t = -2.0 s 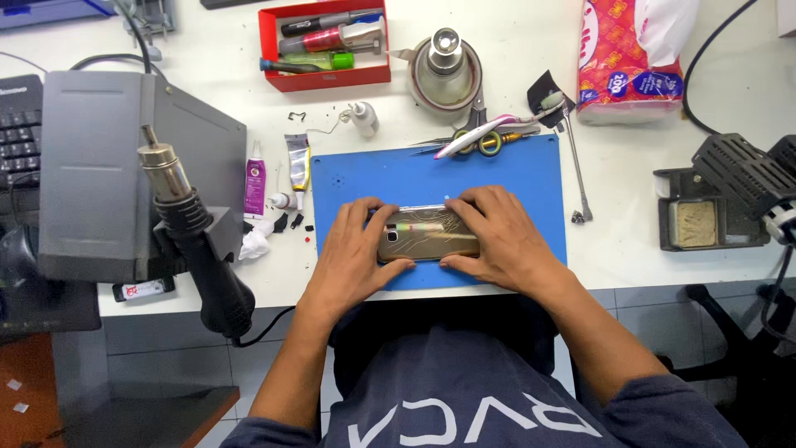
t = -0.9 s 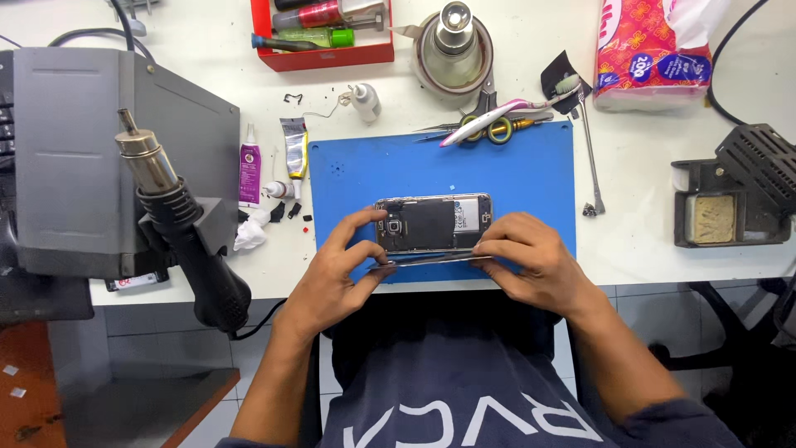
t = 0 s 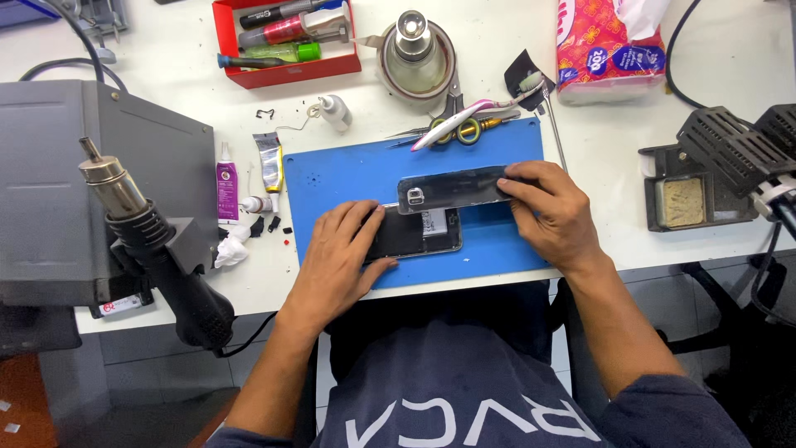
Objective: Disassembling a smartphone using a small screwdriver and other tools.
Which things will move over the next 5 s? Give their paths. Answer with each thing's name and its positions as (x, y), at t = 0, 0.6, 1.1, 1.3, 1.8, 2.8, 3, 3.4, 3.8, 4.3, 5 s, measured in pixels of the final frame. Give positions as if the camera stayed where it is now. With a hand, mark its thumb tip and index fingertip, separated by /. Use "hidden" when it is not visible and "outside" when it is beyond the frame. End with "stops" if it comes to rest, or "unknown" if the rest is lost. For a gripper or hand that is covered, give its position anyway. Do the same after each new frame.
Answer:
phone back cover: (458, 189) (464, 174) (447, 185) (445, 184) (446, 177) (419, 187) stops
gold screwdriver: (490, 124) (490, 124) (490, 124) (490, 124) (490, 124) (471, 150) (476, 172) (457, 150) (471, 160) (391, 178) (413, 175)
pink and white toothbrush: (478, 107) (478, 107) (478, 107) (478, 107) (478, 107) (477, 126) (466, 131) (433, 178) stops
scissors with black and yellow handles: (454, 109) (454, 109) (454, 109) (454, 109) (454, 109) (454, 109) (454, 109) (454, 109) (454, 109) (454, 109) (488, 104)
left hand: (392, 260)/(385, 210) (381, 272)/(387, 230) (386, 269)/(391, 223) (394, 260)/(385, 216) (442, 203)/(428, 180) (413, 161)/(420, 156) (402, 166)/(407, 156) (387, 211)/(372, 181) (398, 207)/(386, 180) (381, 189)/(379, 168) (381, 183)/(386, 181)
right hand: (511, 185)/(497, 185) (490, 222)/(497, 194) (479, 218)/(464, 191) (467, 204)/(462, 182) (458, 176)/(474, 155) (489, 153)/(487, 146) (504, 165)/(496, 160) (486, 159)/(477, 154) (504, 167)/(491, 165) (421, 174)/(406, 175) (476, 153)/(471, 144)

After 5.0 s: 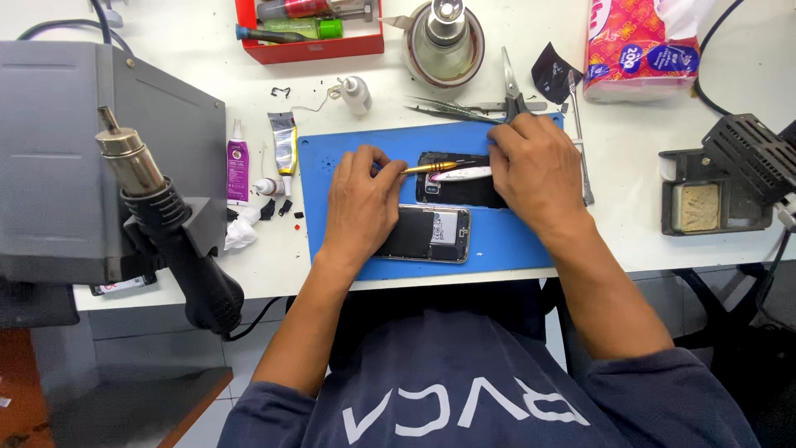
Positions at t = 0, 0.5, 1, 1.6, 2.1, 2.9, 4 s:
scissors with black and yellow handles: (514, 97) (507, 88) stops
dark metal tweezers: (453, 111) (447, 125) (441, 141) stops
left hand: (399, 173)/(403, 171) (402, 174)/(404, 172) (402, 173)/(404, 171) (402, 173)/(405, 169) (402, 173)/(404, 160) (388, 210)/(383, 184) (401, 244)/(384, 228)
right hand: (496, 147)/(492, 138) (475, 134)/(475, 128) (471, 117)/(475, 119) (469, 120)/(471, 121) (462, 130)/(455, 130) (460, 126)/(460, 129) (492, 167)/(485, 176)

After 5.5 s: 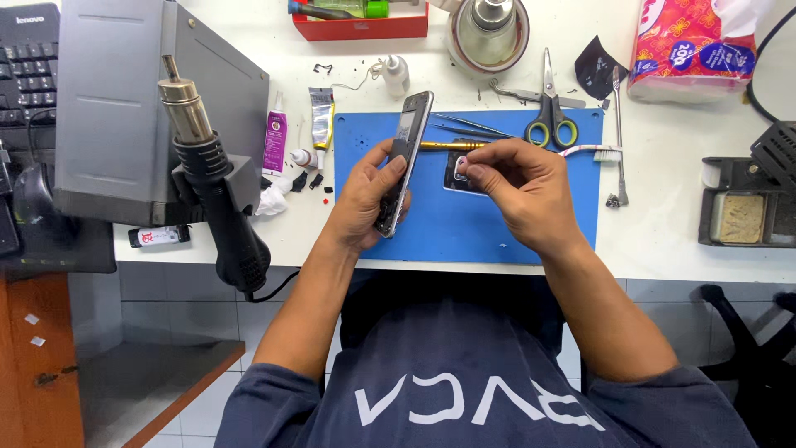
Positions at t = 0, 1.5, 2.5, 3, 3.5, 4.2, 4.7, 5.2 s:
smartphone body: (404, 162) (400, 154) (399, 156) (396, 153) (390, 154) (396, 146) (435, 182) (455, 182)
SIM ejector pin: (465, 161) (457, 174) (445, 189) (450, 190) (455, 188) (466, 185) hidden hidden
left hand: (406, 160)/(411, 147) (404, 153)/(404, 148) (404, 144)/(404, 145) (404, 142)/(403, 137) (406, 149)/(408, 144) (413, 148)/(417, 145) (442, 183)/(446, 165) (392, 199)/(389, 181)
right hand: (467, 168)/(466, 156) (467, 172)/(470, 169) (449, 193)/(458, 190) (459, 190)/(470, 187) (467, 183)/(475, 181) (478, 176)/(485, 173) (462, 201)/(472, 165) (471, 190)/(464, 192)

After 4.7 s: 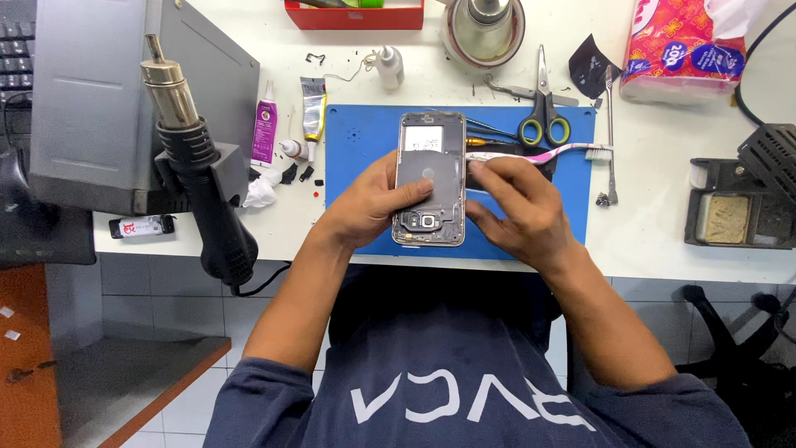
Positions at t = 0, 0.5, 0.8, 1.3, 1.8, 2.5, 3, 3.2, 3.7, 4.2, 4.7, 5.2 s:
smartphone body: (430, 178) (450, 178) (465, 180) (464, 200) (463, 205) (460, 198) (457, 199) (447, 196) (450, 214) (456, 186) (459, 190) (453, 203)
silver SIM card tray: hidden hidden (403, 205) (400, 211) (405, 207) (367, 169) (363, 166) stops
left hand: (437, 179)/(442, 161) (388, 193)/(384, 175) (404, 207)/(403, 213) (398, 210)/(397, 208) (403, 208)/(405, 206) (356, 164)/(357, 156) (423, 212)/(406, 154) (425, 205)/(436, 192) (395, 230)/(403, 228) (397, 211)/(402, 203) (436, 218)/(431, 162) (429, 217)/(424, 182)
right hand: (456, 197)/(468, 161) (466, 187)/(460, 188) (470, 185)/(470, 193) (473, 196)/(483, 216) (475, 205)/(484, 218) (483, 205)/(486, 212) (486, 204)/(488, 204) (477, 198)/(478, 196) (440, 229)/(444, 235) (440, 207)/(441, 207) (490, 173)/(482, 164) (372, 147)/(350, 141)

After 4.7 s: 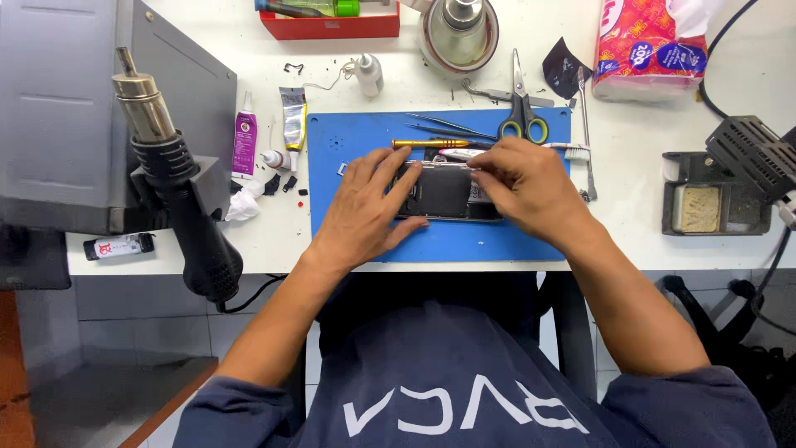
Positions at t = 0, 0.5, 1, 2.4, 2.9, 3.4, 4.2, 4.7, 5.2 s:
smartphone body: (448, 192) (442, 205) (447, 198) (439, 215) (439, 215) (444, 205) stops
gold screwdriver: (437, 144) (437, 144) (398, 146) (442, 159) (430, 164) (491, 128) (539, 153) stops
left hand: (426, 221)/(419, 166) (419, 221)/(413, 185) (418, 222)/(411, 177) (409, 239)/(415, 195) (411, 241)/(411, 183) (417, 235)/(400, 170) (418, 229)/(406, 174) (420, 228)/(406, 173) (413, 231)/(407, 175)
right hand: (477, 173)/(469, 165) (359, 153)/(336, 147) (424, 143)/(415, 141) (460, 168)/(449, 161) (439, 160)/(431, 157) (485, 134)/(473, 134) (536, 148)/(554, 124) (540, 147)/(558, 124) (537, 153)/(549, 128)

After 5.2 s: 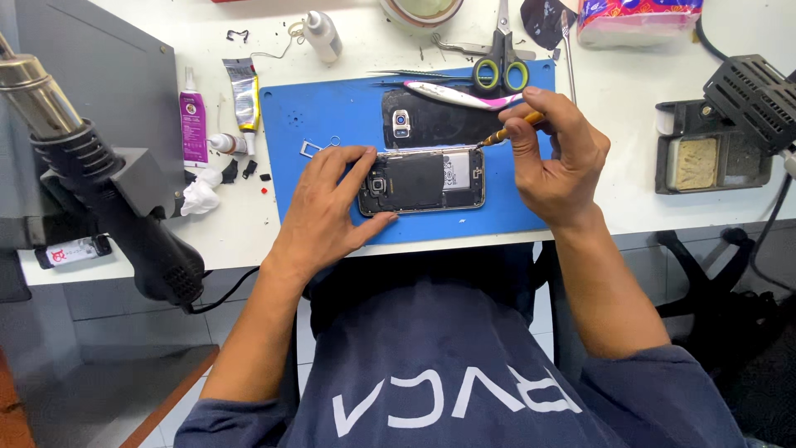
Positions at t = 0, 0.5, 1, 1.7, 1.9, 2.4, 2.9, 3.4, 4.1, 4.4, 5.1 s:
smartphone body: (422, 180) (420, 183) (421, 180) (422, 179) (421, 180) (422, 180) (441, 182) (394, 181) stops
gold screwdriver: (515, 127) (515, 130) (514, 132) (505, 134) (497, 135) (502, 131) (503, 134) (508, 131) (494, 136) (496, 131) (504, 134)
left hand: (390, 213)/(377, 153) (390, 213)/(377, 152) (390, 213)/(378, 152) (391, 213)/(378, 152) (390, 213)/(377, 152) (384, 221)/(385, 150) (438, 169)/(455, 140) (502, 153)/(495, 134) (489, 148)/(473, 138) stops
right hand: (516, 120)/(527, 90) (526, 118)/(535, 91) (486, 133)/(513, 109) (478, 136)/(499, 107) (477, 140)/(487, 116) (496, 129)/(492, 104) (499, 132)/(502, 98) (507, 125)/(515, 102) (484, 133)/(493, 100) (498, 128)/(495, 99) (492, 131)/(508, 94)

